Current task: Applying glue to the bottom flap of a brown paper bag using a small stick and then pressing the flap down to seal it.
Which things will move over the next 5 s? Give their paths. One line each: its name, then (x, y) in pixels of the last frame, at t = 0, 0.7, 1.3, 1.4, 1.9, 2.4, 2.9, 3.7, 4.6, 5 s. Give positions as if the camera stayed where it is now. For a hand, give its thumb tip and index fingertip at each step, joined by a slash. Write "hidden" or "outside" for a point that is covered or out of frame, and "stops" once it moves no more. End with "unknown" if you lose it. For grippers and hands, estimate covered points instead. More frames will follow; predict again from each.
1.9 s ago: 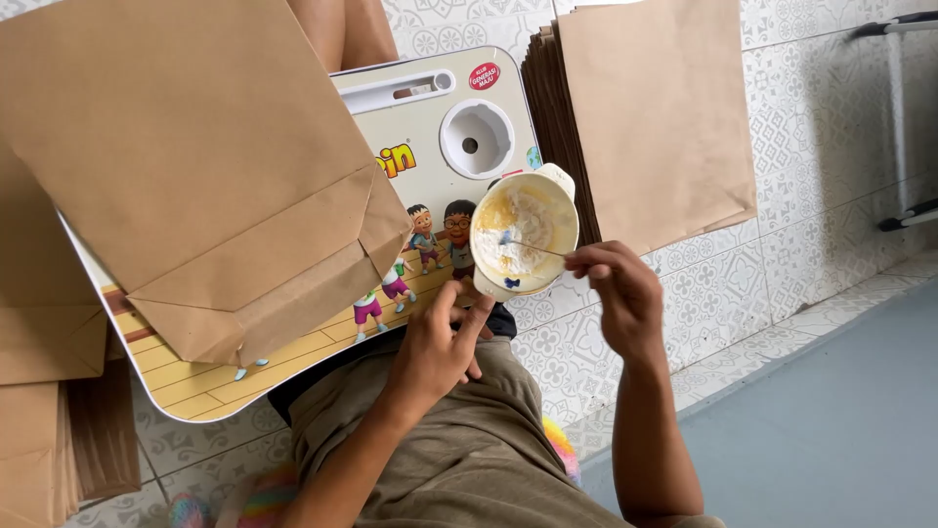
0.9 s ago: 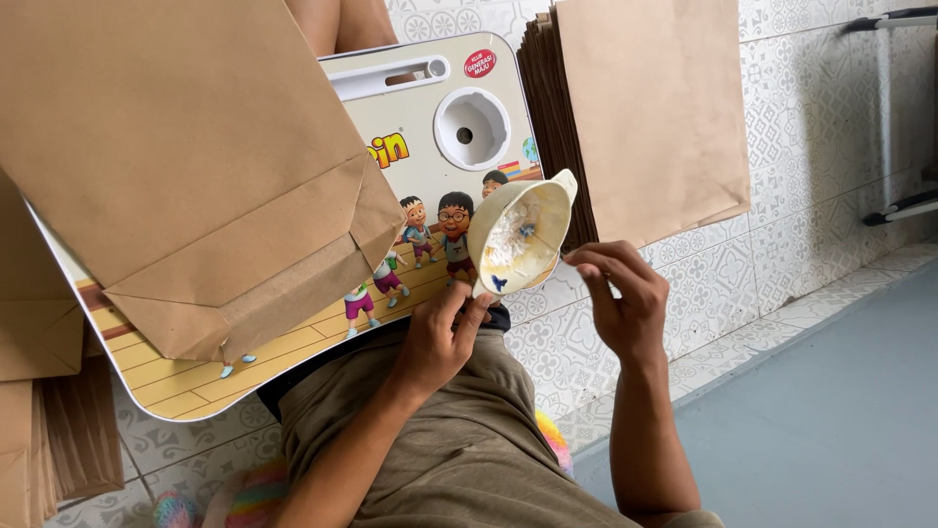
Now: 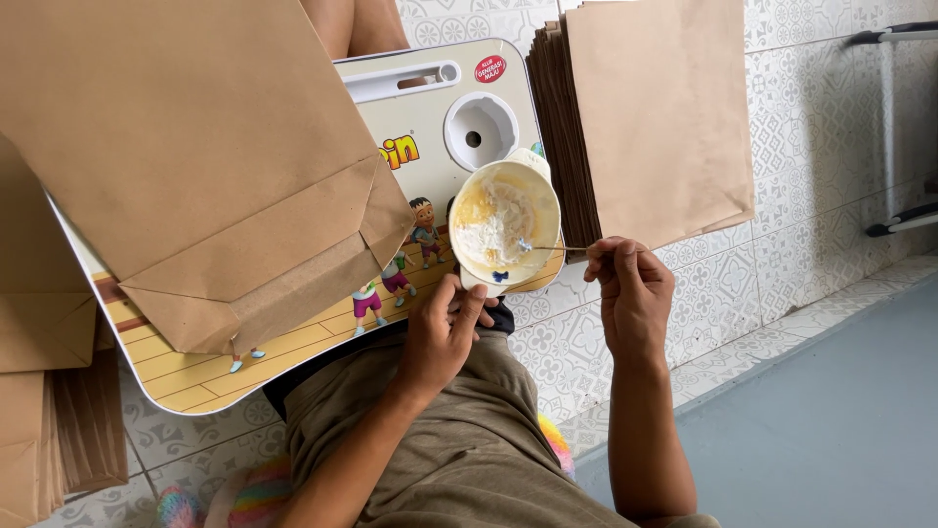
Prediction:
thin blue-tipped glue stick: (557, 248) (534, 265) (538, 256) (544, 252) (566, 239) (433, 290) (393, 281) (353, 322) (403, 274) (371, 315)
brown paper bag with open bottom flap: (191, 153) (191, 153) (191, 153) (191, 153) (191, 153) (165, 163) (131, 200) (138, 205) (146, 207) (148, 207)
left hand: (481, 289)/(481, 302) (502, 294)/(491, 312) (503, 292)/(491, 310) (500, 293)/(488, 308) (286, 314)/(276, 288) (329, 320)/(309, 266) (320, 343)/(287, 280) (336, 346)/(290, 274) (340, 348)/(291, 272) (342, 350)/(293, 272)
right hand: (631, 242)/(599, 249) (553, 267)/(546, 274) (599, 241)/(577, 251) (610, 240)/(587, 246) (627, 247)/(607, 242) (482, 318)/(476, 298) (431, 304)/(419, 281) (384, 343)/(372, 329) (434, 293)/(425, 280) (406, 333)/(391, 318)

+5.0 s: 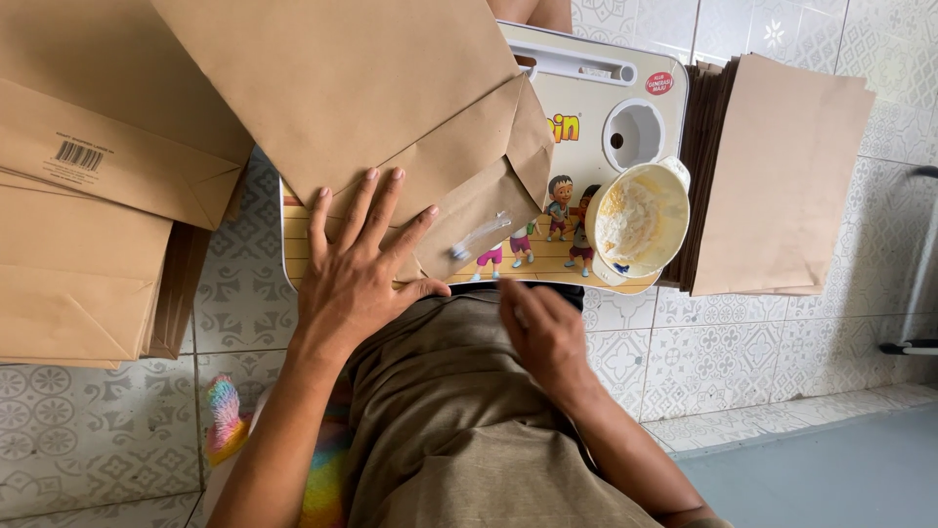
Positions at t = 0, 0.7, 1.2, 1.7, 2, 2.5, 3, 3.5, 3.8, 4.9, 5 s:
thin blue-tipped glue stick: (481, 268) (523, 238) (469, 272) (447, 280) (546, 218) (525, 237) (475, 271) (472, 264) (537, 219) (575, 260) (643, 251)
brown paper bag with open bottom flap: (363, 100) (362, 99) (359, 88) (358, 87) (356, 89) (355, 90) (353, 85) (350, 84) (348, 85) (326, 74) (326, 74)
left hand: (455, 291)/(434, 206) (456, 293)/(435, 205) (455, 295)/(433, 206) (455, 293)/(433, 206) (458, 295)/(433, 206) (457, 297)/(434, 206) (455, 296)/(433, 205) (454, 297)/(431, 206) (455, 299)/(433, 208) (452, 304)/(434, 222) (470, 309)/(463, 228)
right hand: (506, 295)/(502, 276) (543, 263)/(542, 250) (493, 296)/(490, 274) (478, 313)/(470, 289) (566, 248)/(568, 233) (545, 263)/(546, 250) (502, 293)/(501, 276) (492, 296)/(489, 272) (549, 244)/(552, 238) (579, 281)/(581, 262) (653, 264)/(656, 253)

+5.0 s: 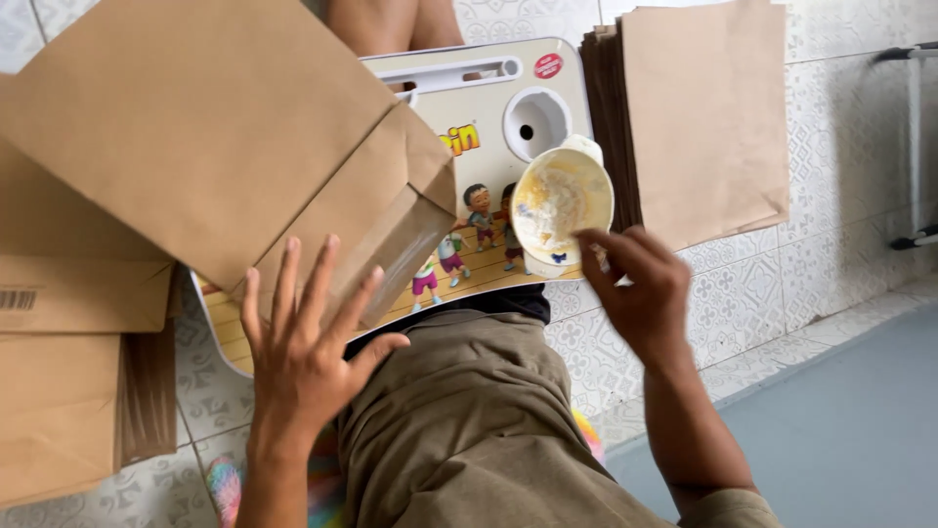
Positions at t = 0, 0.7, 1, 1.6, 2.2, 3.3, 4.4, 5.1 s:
cream plastic glue bowl: (563, 205) (563, 207) (563, 219) (568, 228) (571, 227) (576, 226) (560, 206) (557, 201)
left hand: (411, 339)/(378, 265) (550, 274)/(540, 275) (533, 278)/(530, 257) (539, 278)/(542, 289) (542, 278)/(539, 282) (543, 281)/(536, 291) (542, 265)/(540, 282) (324, 326)/(310, 301)
right hand: (580, 247)/(577, 237) (575, 237)/(580, 244) (604, 244)/(606, 244) (603, 236)/(602, 242) (611, 246)/(607, 246) (599, 247)/(603, 256) (608, 240)/(602, 234) (599, 260)/(595, 252)

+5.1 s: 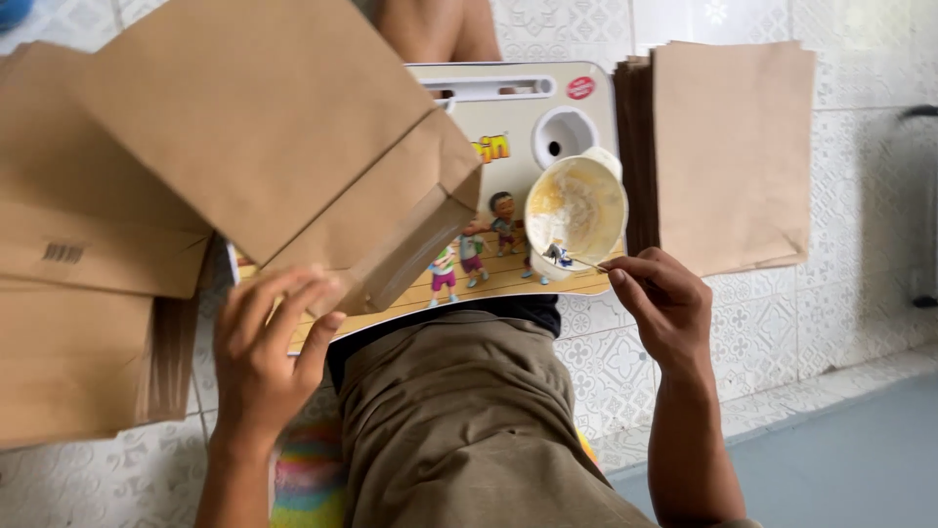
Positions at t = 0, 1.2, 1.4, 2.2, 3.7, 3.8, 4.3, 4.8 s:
thin blue-tipped glue stick: (582, 263) (436, 292) (480, 258) (486, 248) (408, 313) (429, 299) (405, 316) (449, 274)
brown paper bag with open bottom flap: (276, 136) (304, 159) (305, 158) (300, 152) stops
left hand: (341, 309)/(331, 284) (393, 311)/(350, 257) (394, 309)/(350, 257) (398, 311)/(365, 262) (399, 314)/(364, 263) stops
right hand: (610, 276)/(607, 267) (455, 305)/(453, 305) (508, 268)/(503, 268) (512, 264)/(505, 258) (425, 324)/(430, 326) (453, 305)/(450, 305) (423, 331)/(425, 335) (465, 292)/(468, 297)

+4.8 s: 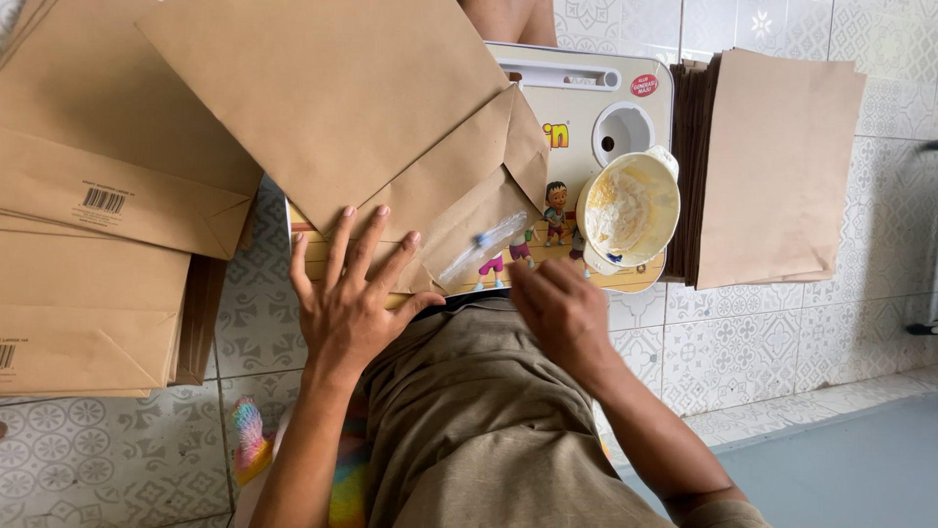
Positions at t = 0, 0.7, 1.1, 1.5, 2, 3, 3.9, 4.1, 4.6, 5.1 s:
thin blue-tipped glue stick: (498, 255) (505, 253) (516, 257) (536, 239) (474, 285) (499, 274) (519, 245) (518, 246) (485, 283) (496, 278)
left hand: (450, 297)/(417, 236) (450, 299)/(418, 237) (452, 297)/(419, 236) (453, 301)/(420, 236) (452, 292)/(419, 234) (452, 289)/(421, 236) (446, 296)/(429, 237) (448, 293)/(429, 234) (451, 283)/(427, 230) (454, 278)/(427, 228)
right hand: (513, 275)/(516, 280) (528, 267)/(527, 269) (538, 271)/(539, 274) (564, 252)/(559, 255) (501, 297)/(497, 299) (521, 286)/(521, 288) (540, 266)/(534, 261) (533, 264)/(532, 251) (504, 299)/(497, 290) (517, 291)/(515, 283)

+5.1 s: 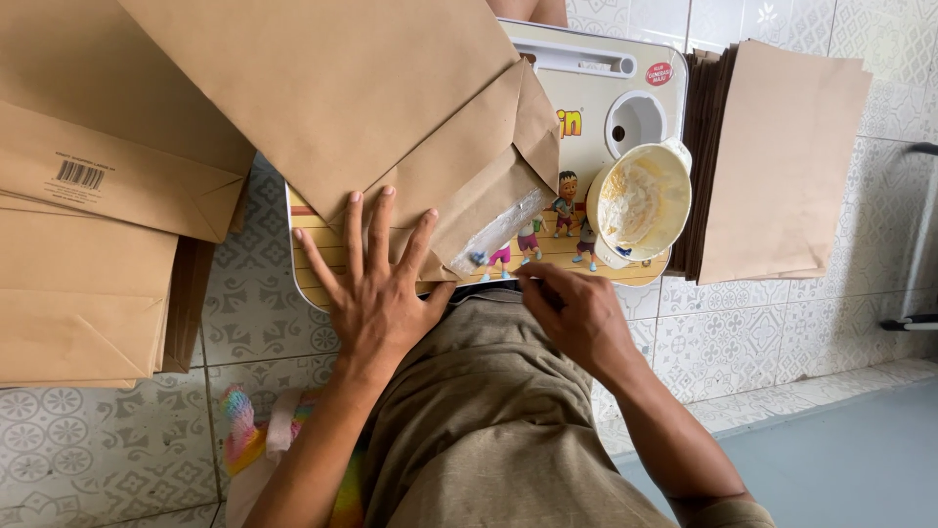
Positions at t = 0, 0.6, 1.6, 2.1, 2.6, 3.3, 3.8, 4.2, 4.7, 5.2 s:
thin blue-tipped glue stick: (500, 268) (491, 268) (505, 247) (471, 271) (463, 273) (559, 208) (479, 281) (482, 282) (499, 261) (524, 242)
left hand: (456, 267)/(430, 215) (460, 267)/(432, 216) (466, 269)/(432, 216) (463, 271)/(429, 216) (463, 271)/(431, 216) (462, 272)/(434, 215) (456, 268)/(433, 218) (462, 265)/(432, 216) (460, 272)/(436, 218) (439, 283)/(410, 224)
right hand: (521, 282)/(519, 274) (515, 286)/(511, 282) (524, 265)/(522, 259) (491, 290)/(485, 284) (489, 285)/(480, 285) (576, 224)/(573, 224) (511, 292)/(497, 283) (514, 297)/(502, 287) (528, 276)/(521, 268) (540, 267)/(538, 256)

